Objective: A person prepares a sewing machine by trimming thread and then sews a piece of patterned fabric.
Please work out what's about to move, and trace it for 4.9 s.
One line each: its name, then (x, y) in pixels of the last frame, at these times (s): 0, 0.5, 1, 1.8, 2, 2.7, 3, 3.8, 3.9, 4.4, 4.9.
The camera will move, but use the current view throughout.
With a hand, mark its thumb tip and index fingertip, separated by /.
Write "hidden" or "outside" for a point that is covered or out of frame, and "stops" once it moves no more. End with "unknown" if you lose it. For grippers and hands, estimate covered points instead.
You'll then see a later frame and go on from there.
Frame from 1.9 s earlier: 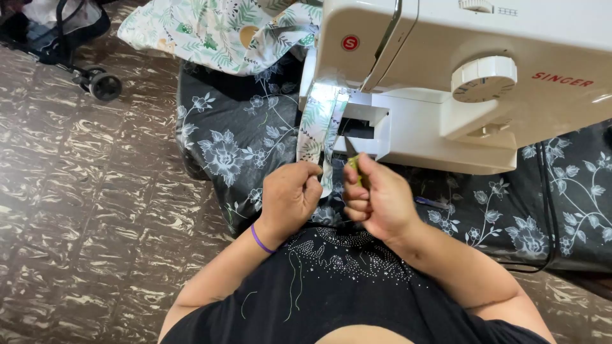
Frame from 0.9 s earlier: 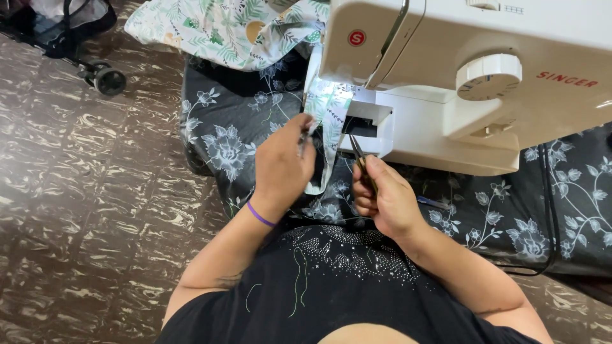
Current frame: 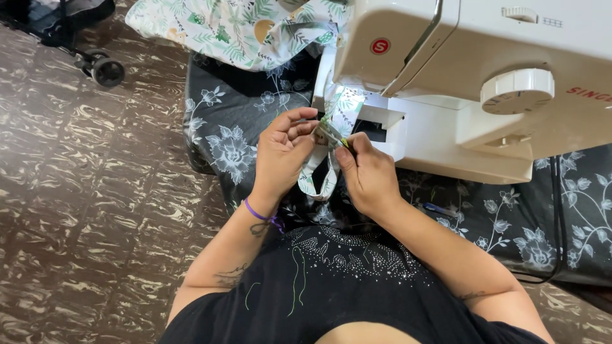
yellow-green thread snips: (339, 140) (333, 152) (341, 165) (335, 150) (334, 139) (330, 161) (327, 158) (330, 170) (329, 169) (327, 166) (342, 175)
leaf-print fabric with strap: (342, 115) (343, 114) (342, 113) (337, 107) (337, 106) (323, 102) (321, 101) (319, 104) (320, 103) (320, 103) (325, 105)
green thread piece: hidden hidden hidden (318, 120) (316, 117) (311, 128) (297, 121) (276, 125) (277, 125) (280, 127) (254, 123)
left hand: (312, 135)/(313, 109) (320, 140)/(323, 120) (333, 125)/(333, 123) (308, 120)/(311, 126) (310, 125)/(312, 129) (298, 131)/(302, 134) (303, 141)/(304, 144) (304, 148)/(304, 148) (306, 149)/(306, 149) (310, 151)/(309, 151) (247, 115)/(249, 116)
right hand: (338, 148)/(344, 152) (337, 158)/(335, 166) (347, 171)/(342, 176) (340, 133)/(327, 160) (341, 125)/(329, 154) (337, 147)/(329, 173) (331, 143)/(323, 169) (336, 155)/(330, 182) (336, 155)/(330, 182) (331, 150)/(327, 179) (348, 163)/(344, 193)

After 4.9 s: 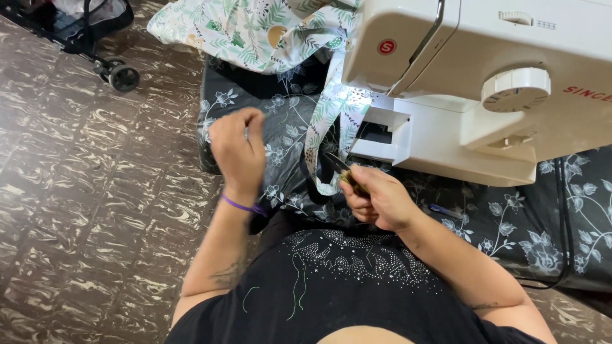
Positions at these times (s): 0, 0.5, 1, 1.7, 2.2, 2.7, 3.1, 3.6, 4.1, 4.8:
yellow-green thread snips: (347, 175) (363, 177) (371, 180) (369, 185) (369, 187) (365, 190) (363, 194) (338, 150) (326, 131) (326, 139)
leaf-print fabric with strap: (330, 107) (330, 107) (333, 106) (343, 107) (349, 111) (349, 111) (347, 114) (324, 110) (325, 93) (321, 99)
green thread piece: (263, 125) (242, 123) stops
left hand: (258, 115)/(260, 117) (333, 147)/(317, 138) (322, 133)/(318, 137) (331, 119)/(331, 120) (332, 118)/(321, 121) (333, 128)/(319, 133) (324, 127)/(313, 133) (306, 119)/(301, 128) (297, 112)/(295, 125) (298, 116)/(296, 127)
right hand: (353, 163)/(349, 192) (372, 169)/(363, 196) (380, 173)/(369, 198) (379, 178)/(370, 203) (377, 180)/(368, 204) (374, 185)/(365, 210) (372, 191)/(361, 215) (340, 155)/(346, 163) (323, 141)/(340, 145) (320, 150)/(337, 146)

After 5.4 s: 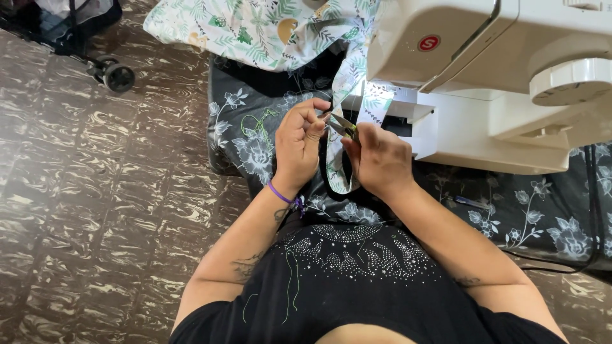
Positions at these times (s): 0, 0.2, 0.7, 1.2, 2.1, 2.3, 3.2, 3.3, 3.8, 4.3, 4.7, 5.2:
yellow-green thread snips: (348, 130) (349, 123) (359, 130) (373, 142) (375, 144) (371, 144) (376, 143) (376, 142) (376, 143) (376, 143) (376, 132) (358, 102)
leaf-print fabric with strap: (344, 96) (347, 95) (350, 99) (350, 99) (350, 99) (350, 99) (339, 98) (339, 97) (334, 98) (343, 82) stops
left hand: (323, 120)/(319, 128) (325, 122)/(319, 129) (311, 115)/(310, 124) (349, 152)/(333, 139) (326, 129)/(327, 139) (320, 130)/(327, 140) (330, 91)/(336, 80) (327, 90)/(334, 77) (319, 91)/(331, 69) (347, 79)/(345, 70) (333, 76)/(345, 72) (333, 78)/(347, 70)
right hand: (346, 141)/(362, 133) (346, 135)/(361, 131) (356, 141)/(366, 138) (372, 152)/(378, 145) (375, 155)/(376, 154) (374, 153)/(375, 153) (380, 150)/(375, 150) (380, 150)/(374, 152) (380, 149)/(374, 152) (382, 153)/(378, 155) (378, 139)/(378, 142) (355, 108)/(368, 112)

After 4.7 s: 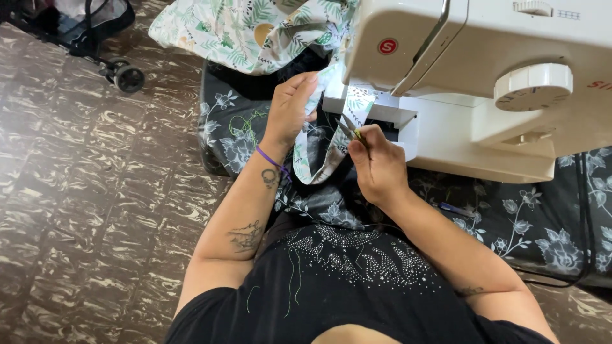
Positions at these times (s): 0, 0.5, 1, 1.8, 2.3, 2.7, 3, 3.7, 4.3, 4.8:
yellow-green thread snips: (355, 134) (339, 104) (342, 102) (340, 99) (341, 101) (343, 100) (339, 104) (342, 98) (342, 113) (364, 165)
left hand: (316, 78)/(328, 75) (315, 79)/(329, 72) (316, 80)/(330, 72) (317, 79)/(331, 73) (316, 82)/(330, 74) (315, 81)/(330, 73) (316, 84)/(330, 75) (314, 83)/(329, 76) (315, 86)/(327, 77) (321, 94)/(317, 78)
right hand: (355, 140)/(358, 144) (335, 110)/(350, 114) (337, 107)/(349, 113) (339, 107)/(344, 115) (334, 107)/(348, 111) (337, 106)/(351, 109) (331, 114)/(346, 109) (332, 106)/(348, 106) (336, 124)/(351, 123) (355, 177)/(368, 168)

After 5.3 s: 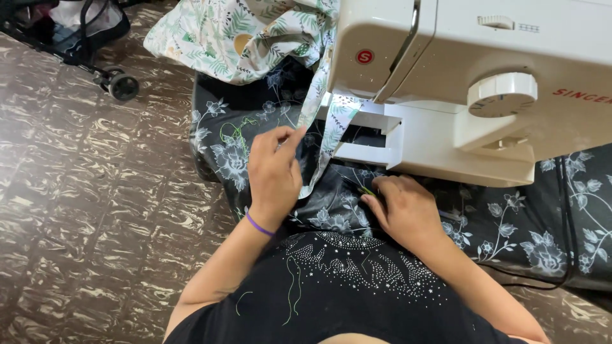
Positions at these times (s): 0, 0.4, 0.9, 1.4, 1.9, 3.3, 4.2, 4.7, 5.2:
yellow-green thread snips: (368, 192) (373, 203) hidden hidden hidden (385, 192) stops
leaf-print fabric with strap: (330, 119) (338, 124) (343, 131) (342, 131) (334, 128) (341, 127) (341, 133) (346, 128) (346, 126)
left hand: (286, 151)/(303, 130) (318, 180)/(318, 156) (332, 190)/(333, 167) (283, 144)/(286, 129) (308, 155)/(300, 132) (340, 122)/(356, 107) (343, 116)/(353, 101) (341, 113)/(351, 103) (338, 111)/(348, 98)
right hand: (365, 195)/(375, 185) (367, 194)/(375, 185) (348, 166)/(344, 149) (342, 167)/(341, 150) (341, 168)/(340, 151) (394, 101)/(395, 104) (372, 102)/(381, 117) (337, 142)/(334, 153) (337, 140)/(340, 162)

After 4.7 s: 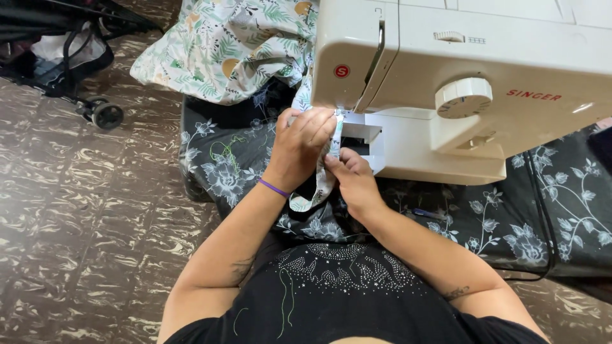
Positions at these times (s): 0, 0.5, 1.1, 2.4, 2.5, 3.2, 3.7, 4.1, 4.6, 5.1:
left hand: (328, 128)/(336, 118) (325, 126)/(334, 114) (325, 126)/(335, 112) (323, 122)/(333, 112) (323, 122)/(333, 112) (320, 121)/(331, 113) (318, 118)/(326, 118) (318, 116)/(323, 120) (316, 111)/(320, 116) (319, 118)/(327, 123)
right hand: (326, 155)/(324, 166) (326, 153)/(330, 173) (324, 154)/(330, 173) (324, 154)/(327, 170) (325, 154)/(327, 168) (328, 152)/(328, 167) (327, 149)/(327, 161) (328, 144)/(328, 158) (330, 139)/(331, 160) (330, 133)/(332, 154)

